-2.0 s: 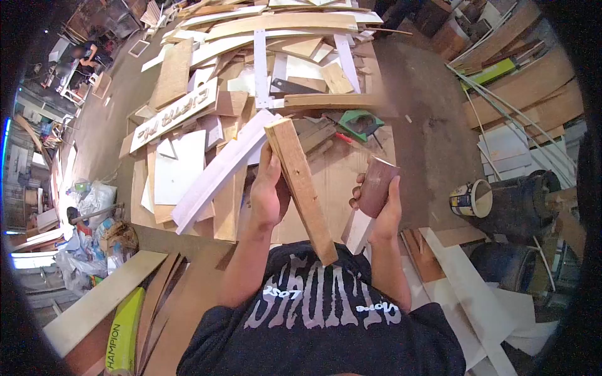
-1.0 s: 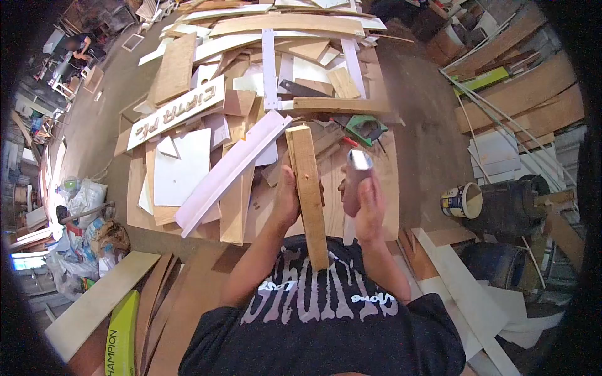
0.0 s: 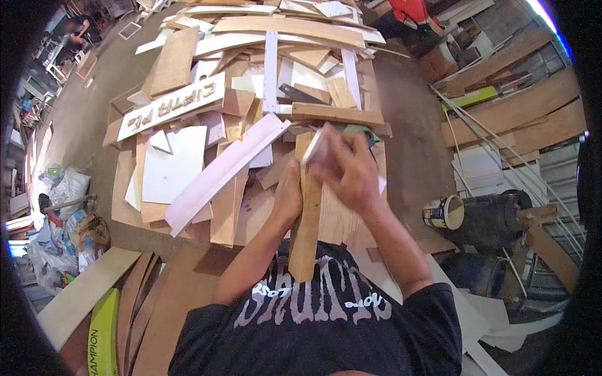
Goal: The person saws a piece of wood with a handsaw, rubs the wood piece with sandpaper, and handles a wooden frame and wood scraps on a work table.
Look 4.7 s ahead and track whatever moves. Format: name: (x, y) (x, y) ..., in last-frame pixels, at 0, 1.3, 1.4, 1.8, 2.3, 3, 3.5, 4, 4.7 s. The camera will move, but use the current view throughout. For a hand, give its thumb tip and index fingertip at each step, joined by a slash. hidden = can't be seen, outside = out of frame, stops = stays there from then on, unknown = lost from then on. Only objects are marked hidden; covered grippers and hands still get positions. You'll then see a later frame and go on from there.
rectangular wooden block: (307, 207) (327, 202) (327, 188) (350, 176) (384, 167) (346, 204) (351, 209) (365, 207) (355, 195)
sandpaper wrapped around a white strip: (325, 152) (383, 125) (390, 141) (394, 177) (421, 178) (383, 193) (377, 170) (393, 167) (385, 181)
left hand: (290, 161)/(311, 167) (318, 159)/(333, 156) (314, 146)/(334, 144) (363, 153)/(353, 132) (389, 187)/(379, 146) (370, 222)/(358, 187) (364, 224)/(345, 191) (376, 227)/(359, 190) (375, 221)/(361, 183)
right hand: (314, 173)/(330, 131) (370, 128)/(386, 108) (391, 137)/(394, 120) (408, 166)/(388, 163) (433, 176)/(417, 159) (383, 219)/(384, 170) (381, 191)/(375, 157) (402, 179)/(388, 157) (386, 193)/(386, 163)

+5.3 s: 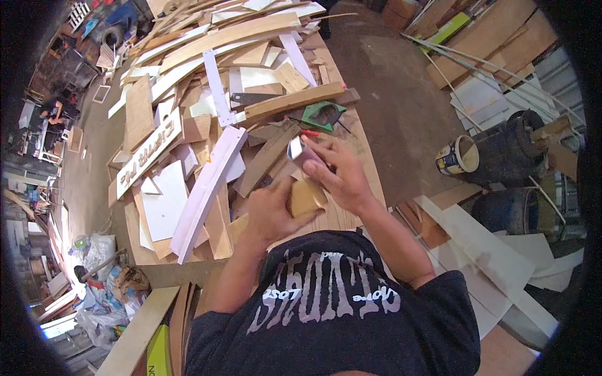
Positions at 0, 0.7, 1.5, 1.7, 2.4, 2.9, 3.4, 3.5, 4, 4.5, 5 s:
rectangular wooden block: (299, 201) (292, 195) (281, 204) (268, 196) (288, 202) (269, 201) (269, 190) (288, 202) (277, 191) (266, 189) (279, 206)
sandpaper wrapped around a white strip: (305, 154) (309, 162) (300, 175) (294, 183) (293, 150) (285, 166) (296, 172) (303, 154) (302, 168) (290, 175) (288, 149)
left hand: (320, 207)/(295, 183) (311, 200)/(289, 177) (306, 208)/(283, 182) (305, 204)/(280, 179) (307, 208)/(284, 183) (298, 200)/(273, 174) (301, 194)/(278, 172) (311, 199)/(288, 178) (306, 199)/(283, 176) (294, 195)/(271, 173) (298, 211)/(276, 185)
right hand: (306, 171)/(307, 143) (315, 176)/(311, 148) (298, 202)/(304, 154) (294, 197)/(301, 149) (291, 178)/(300, 134) (284, 189)/(290, 148) (296, 183)/(302, 149) (301, 170)/(308, 138) (303, 179)/(308, 147) (291, 186)/(294, 150) (287, 169)/(293, 134)

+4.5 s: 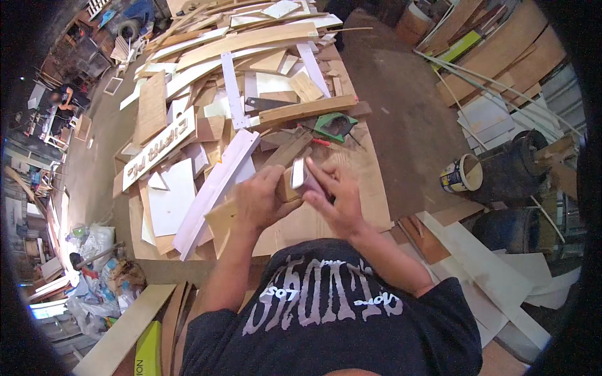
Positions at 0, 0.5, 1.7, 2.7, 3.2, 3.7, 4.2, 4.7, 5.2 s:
rectangular wooden block: (279, 192) (291, 208) (229, 230) (220, 216) (207, 201) (213, 217) (235, 222) (240, 214) (288, 207)
sandpaper wrapped around a white strip: (306, 179) (306, 154) (222, 210) (208, 187) (212, 199) (208, 189) (227, 180) (250, 190) (310, 145)
left hand: (306, 199)/(286, 177) (310, 215)/(290, 188) (251, 236)/(239, 207) (238, 223)/(225, 192) (236, 217)/(223, 189) (234, 220)/(218, 196) (253, 227)/(235, 205) (269, 223)/(251, 195) (306, 221)/(284, 193)
right hand: (306, 190)/(311, 155) (305, 173)/(311, 140) (227, 236)/(219, 192) (209, 215)/(205, 168) (210, 219)/(218, 172) (207, 219)/(212, 174) (224, 209)/(232, 163) (249, 211)/(254, 164) (309, 165)/(316, 127)

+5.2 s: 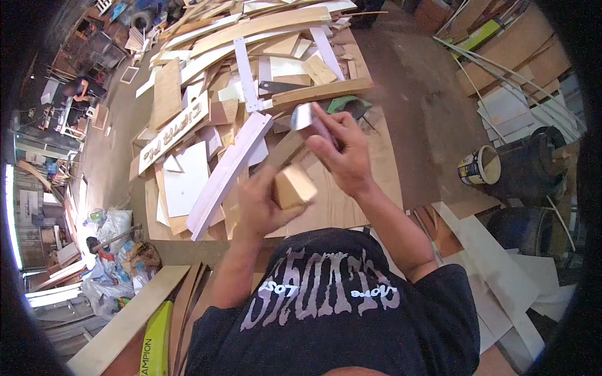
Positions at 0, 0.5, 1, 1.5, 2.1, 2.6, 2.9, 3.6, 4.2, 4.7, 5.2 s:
rectangular wooden block: (291, 188) (349, 175) (376, 164) (392, 162) (393, 151) (362, 149) (346, 159) (335, 155) (330, 179) (363, 172) (381, 164)
sandpaper wrapped around a white strip: (310, 125) (408, 157) (442, 149) (451, 146) (416, 114) (429, 140) (435, 144) (430, 157) (423, 153) (421, 152) (409, 149)
left hand: (309, 203)/(287, 173) (370, 190)/(352, 158) (400, 182)/(405, 155) (415, 185)/(390, 134) (412, 175)/(387, 138) (291, 138)/(313, 96) (253, 180)/(279, 111) (247, 156)/(270, 117) (285, 167)/(302, 159) (308, 173)/(324, 169) (385, 184)/(367, 136)
right hand: (309, 145)/(317, 108) (419, 169)/(400, 139) (456, 160)/(432, 140) (467, 165)/(437, 129) (419, 133)/(417, 95) (442, 141)/(428, 119) (443, 145)/(432, 125) (450, 149)/(420, 130) (443, 146)/(413, 122) (394, 187)/(420, 118) (386, 181)/(408, 116)

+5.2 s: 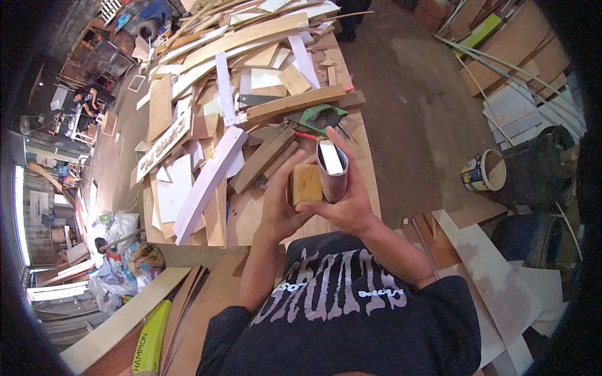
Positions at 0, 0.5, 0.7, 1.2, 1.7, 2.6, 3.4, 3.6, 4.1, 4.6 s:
rectangular wooden block: (306, 185) (318, 204) (301, 209) (278, 207) (283, 209) (280, 192) (296, 194) (298, 200) (268, 206) (261, 196)
sandpaper wrapped around a white strip: (332, 169) (302, 173) (292, 192) (288, 182) (290, 181) (286, 180) (298, 153) (300, 160) (285, 185) (255, 172)
left hand: (324, 204)/(295, 155) (332, 205)/(315, 181) (324, 201)/(308, 182) (310, 195)/(292, 175) (310, 197)/(298, 176) (303, 187)/(293, 168) (315, 189)/(306, 169) (319, 192)/(310, 170) (304, 196)/(296, 177) (284, 190)/(274, 175)
right hand: (301, 205)/(334, 131) (301, 198)/(292, 149) (294, 213)/(280, 167) (289, 200)/(280, 157) (290, 194)/(281, 153) (289, 182)/(285, 149) (302, 160)/(300, 133) (303, 163)/(303, 136) (288, 190)/(285, 159) (256, 179)/(256, 149)

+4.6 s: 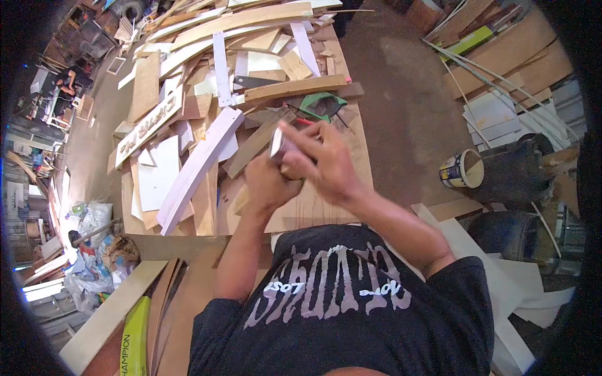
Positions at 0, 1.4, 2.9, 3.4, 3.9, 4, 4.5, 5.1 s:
rectangular wooden block: (277, 177) (301, 165) (230, 162) (161, 181) (178, 190) (161, 190) (163, 187) (180, 186)
sandpaper wrapped around a white strip: (287, 147) (318, 128) (326, 163) (312, 185) hidden hidden hidden (251, 200)
left hand: (303, 171)/(294, 155) (322, 161)/(316, 140) (244, 166)/(233, 149) (144, 172)/(149, 158) (127, 192)/(140, 180) (123, 191)/(135, 175) (123, 182)/(125, 160) (141, 187)/(139, 170)
right hand: (289, 154)/(288, 123) (315, 144)/(317, 114) (346, 142)/(330, 139) (287, 177)/(293, 159) (210, 194)/(220, 151) (202, 202)/(205, 156) (224, 215)/(223, 179) (238, 196)/(235, 167)

